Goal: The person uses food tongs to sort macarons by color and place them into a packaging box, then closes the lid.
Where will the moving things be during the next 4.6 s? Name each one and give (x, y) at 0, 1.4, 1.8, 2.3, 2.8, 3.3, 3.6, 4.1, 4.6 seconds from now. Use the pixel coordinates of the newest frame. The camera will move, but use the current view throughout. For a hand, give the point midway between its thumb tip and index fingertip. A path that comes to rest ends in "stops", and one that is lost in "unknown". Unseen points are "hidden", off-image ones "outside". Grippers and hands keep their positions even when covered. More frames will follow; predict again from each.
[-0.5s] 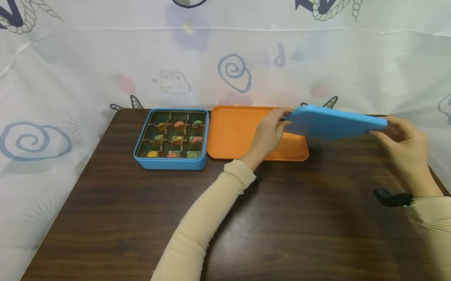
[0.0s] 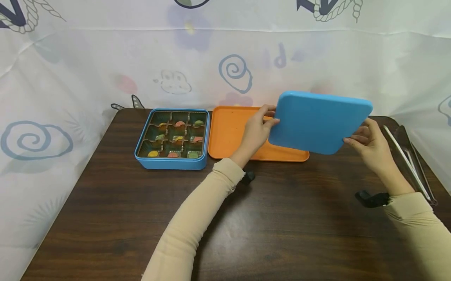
blue square box lid: (319, 123) (259, 114) (236, 113) (207, 116) (185, 123) (176, 126) (175, 128) stops
left hand: (272, 114) (217, 108) (195, 107) (166, 111) (147, 117) (139, 119) (139, 122) stops
right hand: (343, 127) (288, 118) (265, 118) (235, 121) (212, 127) (203, 130) (200, 132) stops

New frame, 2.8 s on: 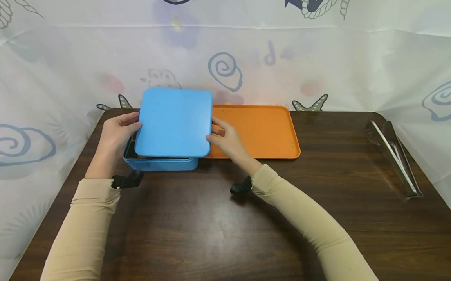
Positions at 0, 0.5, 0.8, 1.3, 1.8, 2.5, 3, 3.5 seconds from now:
blue square box lid: (175, 123) (165, 126) (164, 128) (164, 131) stops
left hand: (134, 117) (126, 119) (126, 123) (127, 126) (128, 125) (140, 122) stops
right hand: (203, 126) (193, 130) (190, 131) (189, 134) (187, 133) (182, 132) stops

